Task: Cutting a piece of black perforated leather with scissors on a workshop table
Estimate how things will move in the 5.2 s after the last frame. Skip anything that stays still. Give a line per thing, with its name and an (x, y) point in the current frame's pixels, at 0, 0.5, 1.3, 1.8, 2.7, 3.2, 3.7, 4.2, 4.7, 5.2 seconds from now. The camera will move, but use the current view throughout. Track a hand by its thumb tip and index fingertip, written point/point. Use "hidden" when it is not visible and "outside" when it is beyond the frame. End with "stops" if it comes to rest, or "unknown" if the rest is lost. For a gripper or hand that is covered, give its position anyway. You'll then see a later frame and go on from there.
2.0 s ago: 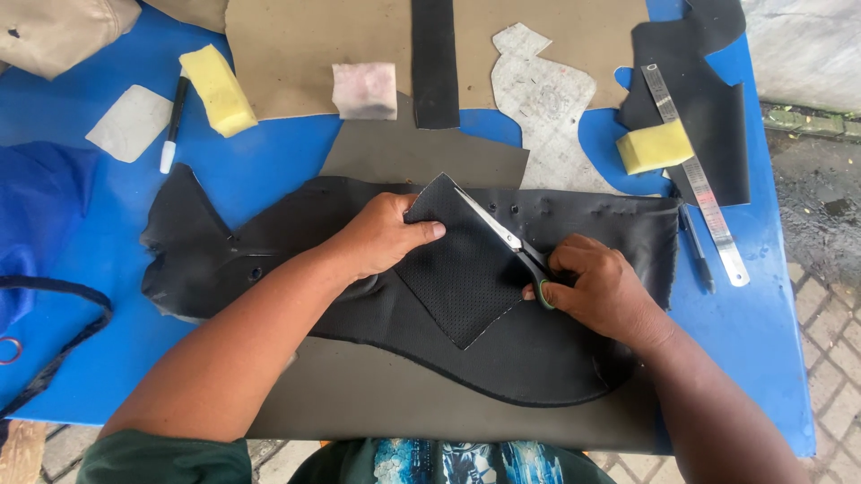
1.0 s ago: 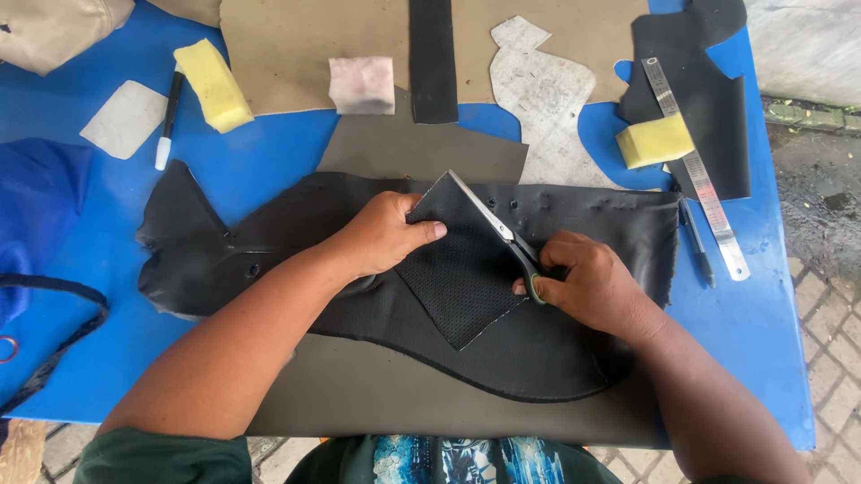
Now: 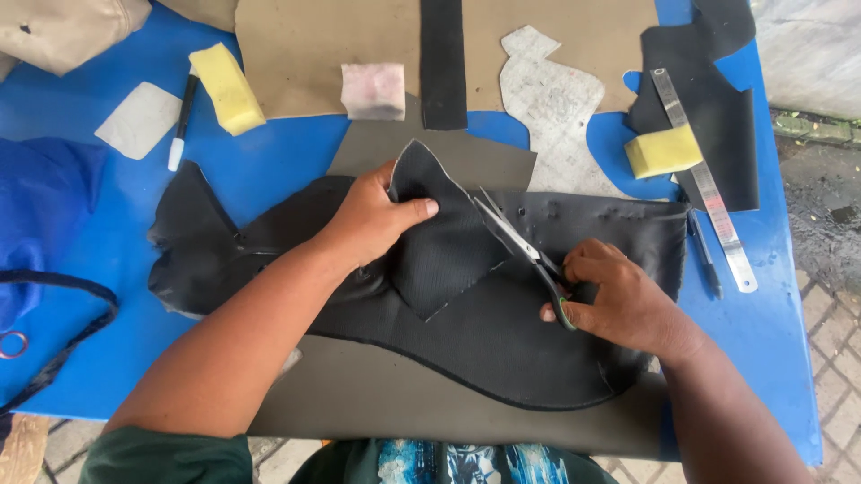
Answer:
scissors with black and green handles: (533, 254) (536, 252) (534, 259) (536, 253) (531, 258) (521, 252) (517, 248) (513, 245) stops
black perforated leather piece: (443, 235) (436, 217) (430, 213) (431, 218) (438, 226) (450, 238) (455, 244) (460, 249) (460, 255) (459, 260)
left hand: (440, 206)/(434, 183) (427, 183)/(412, 163) (435, 191)/(410, 116) (436, 194)/(411, 121) (445, 205)/(424, 130) (457, 223)/(440, 142) (465, 232)/(452, 154) (458, 207)/(455, 191) (460, 216)/(456, 202) (464, 227)/(458, 217)
right hand: (545, 314)/(571, 294) (552, 311)/(574, 294) (548, 319)/(574, 301) (554, 312)/(579, 296) (546, 315)/(574, 303) (535, 310)/(562, 300) (523, 303)/(555, 296) (516, 301)/(551, 293) (519, 311)/(551, 295) (516, 302)/(548, 292)

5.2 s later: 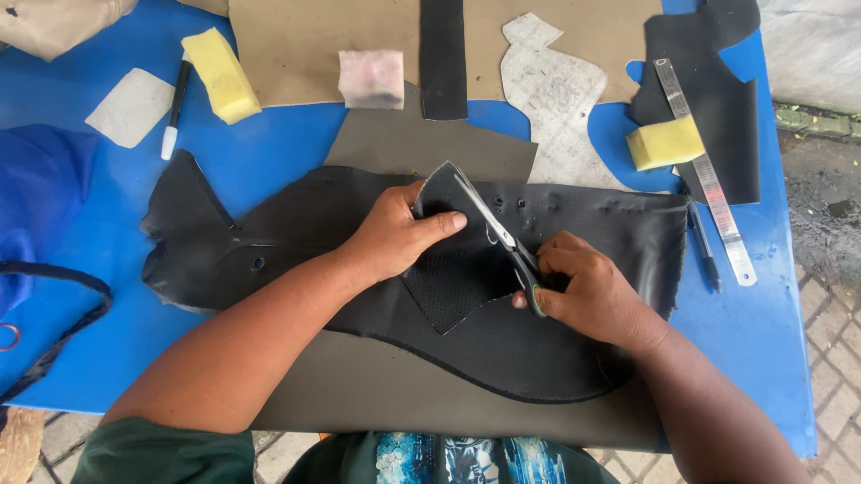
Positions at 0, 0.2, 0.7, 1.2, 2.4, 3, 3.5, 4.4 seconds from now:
scissors with black and green handles: (509, 241) (508, 240) (506, 239) (530, 224) (543, 250) (543, 263) (544, 258) (530, 257)
black perforated leather piece: (457, 254) (459, 256) (460, 276) (455, 246) (426, 251) (422, 253) (423, 250) (425, 261)
left hand: (463, 221)/(457, 211) (462, 224)/(460, 213) (471, 240)/(473, 228) (435, 207)/(426, 177) (434, 218)/(447, 202) (428, 222)/(443, 213) (427, 221)/(441, 212) (437, 219)/(449, 209)
right hand: (515, 297)/(547, 286) (514, 297)/(547, 287) (510, 294)/(544, 288) (529, 277)/(558, 276) (559, 313)/(578, 283) (569, 322)/(580, 293) (568, 311)/(593, 298) (549, 315)/(575, 303)

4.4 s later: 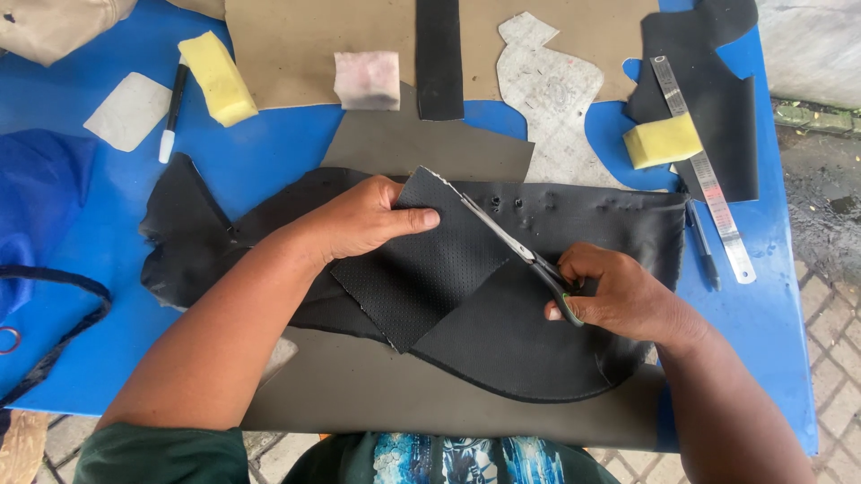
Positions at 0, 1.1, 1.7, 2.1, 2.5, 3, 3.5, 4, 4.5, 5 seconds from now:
scissors with black and green handles: (527, 255) (508, 257) (503, 255) (535, 260) (534, 268) (526, 263) (518, 259) (511, 258) (504, 261) (517, 251)
black perforated leather piece: (422, 261) (429, 290) (427, 296) (426, 263) (412, 253) (414, 259) (418, 264) (419, 276) (425, 294) (426, 295)
left hand: (433, 218)/(446, 209) (449, 251)/(461, 246) (449, 256)/(460, 254) (435, 222)/(448, 214) (425, 212)/(437, 201) (430, 220)/(441, 211) (436, 226)/(447, 218) (441, 241)/(452, 235) (445, 254)/(457, 253) (448, 253)/(463, 248)
right hand: (547, 314)/(573, 302) (526, 314)/(553, 302) (520, 313)/(546, 301) (552, 320)/(570, 302) (552, 324)/(569, 303) (553, 315)/(569, 307) (541, 317)/(564, 306) (533, 317)/(558, 307) (523, 322)/(549, 307) (533, 307)/(553, 301)

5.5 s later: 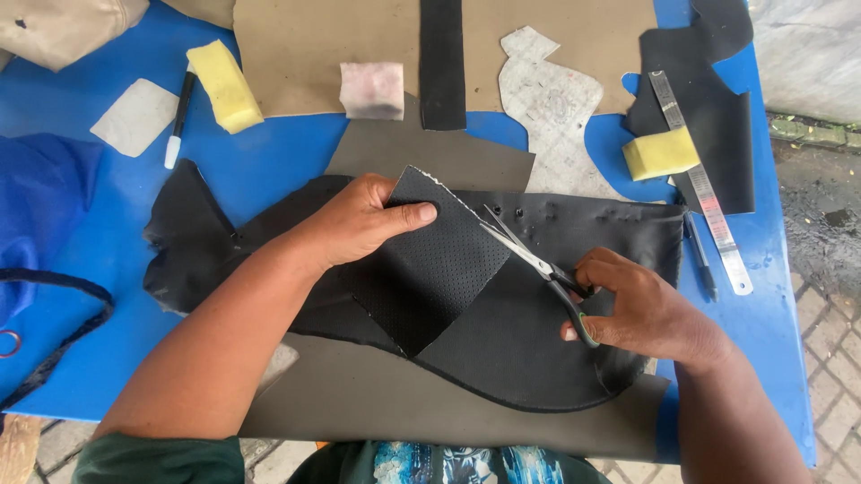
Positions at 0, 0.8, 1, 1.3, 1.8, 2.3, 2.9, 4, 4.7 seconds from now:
scissors with black and green handles: (545, 269) (541, 272) (538, 277) (541, 278) (540, 275) (538, 275) (539, 270) (509, 260) (503, 264)
black perforated leather piece: (430, 263) (426, 262) (424, 263) (424, 263) (423, 264) (419, 263) (425, 269) (432, 296) (431, 305)
left hand: (432, 211)/(434, 226) (432, 211)/(438, 224) (437, 217)/(442, 223) (436, 214)/(427, 227) (436, 215)/(426, 228) (437, 214)/(426, 228) (441, 216)/(419, 232) (464, 234)/(469, 237) (465, 240)/(477, 238)
right hand: (563, 333)/(583, 304) (566, 332)/(595, 311) (562, 336)/(586, 314) (563, 338)/(581, 316) (562, 335)/(577, 315) (564, 337)/(578, 309) (564, 331)/(585, 307) (520, 319)/(547, 300) (511, 323)/(543, 300)

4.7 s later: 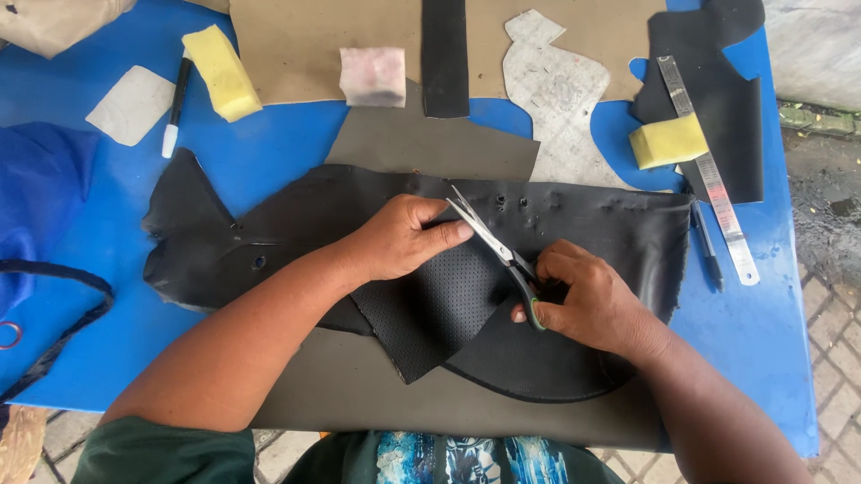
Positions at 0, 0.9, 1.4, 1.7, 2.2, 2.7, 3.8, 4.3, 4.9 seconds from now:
scissors with black and green handles: (504, 254) (533, 251) (514, 252) (507, 254) (504, 249) (563, 254) (554, 262) (564, 264) (556, 262)
black perforated leather piece: (432, 296) (433, 281) (434, 292) (433, 300) (433, 304) (438, 272) (434, 267) stops
left hand: (466, 229)/(478, 227) (464, 231)/(470, 221) (470, 232)/(479, 225) (478, 246)/(488, 235) (475, 263)/(485, 242) (453, 220)/(456, 218) (450, 217)/(456, 211) stops
right hand: (513, 313)/(545, 290) (557, 311)/(564, 281) (539, 304)/(555, 282) (533, 311)/(550, 285) (527, 295)/(540, 280) (589, 318)/(600, 286) (581, 320)/(599, 297) (594, 323)/(603, 297) (584, 320)/(600, 294)

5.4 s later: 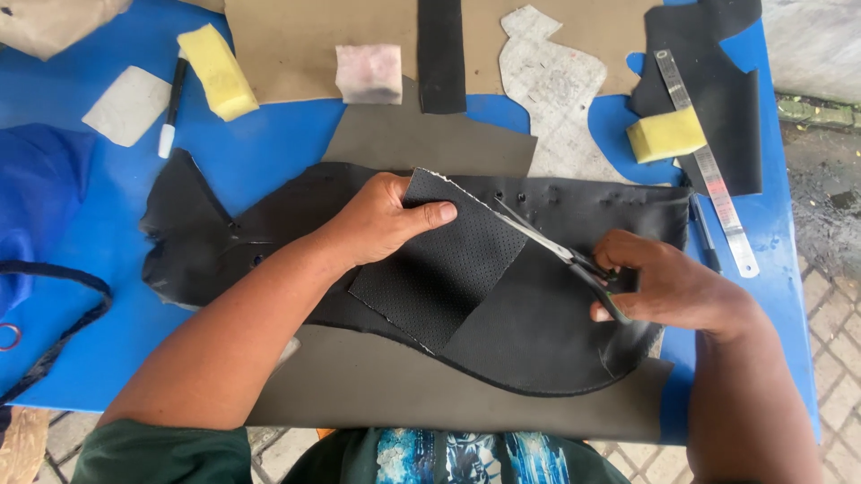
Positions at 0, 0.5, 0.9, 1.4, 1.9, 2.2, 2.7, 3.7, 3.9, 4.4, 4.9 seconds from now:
scissors with black and green handles: (564, 254) (536, 257) (529, 255) (520, 257) (512, 254) (512, 255) (500, 258) (519, 257) (518, 258) (508, 257) (503, 258)
black perforated leather piece: (436, 262) (439, 272) (439, 276) (436, 284) (433, 293) (433, 294) (429, 303) (435, 296) (436, 295) (428, 302) (423, 306)
left hand: (453, 211)/(457, 212) (460, 221)/(463, 224) (462, 223)/(471, 211) (470, 238)/(479, 226) (467, 231)/(472, 226) (469, 230)/(477, 224) (481, 248)/(487, 246) (475, 229)/(477, 229) (473, 225)/(478, 224) (474, 224)/(468, 241) (480, 233)/(467, 253)
right hand: (595, 314)/(607, 284) (560, 312)/(586, 294) (551, 315)/(572, 296) (540, 321)/(560, 293) (530, 315)/(555, 288) (532, 310)/(556, 287) (524, 309)/(547, 288) (547, 313)/(564, 287) (545, 310)/(561, 290) (531, 313)/(554, 290) (520, 315)/(549, 294)

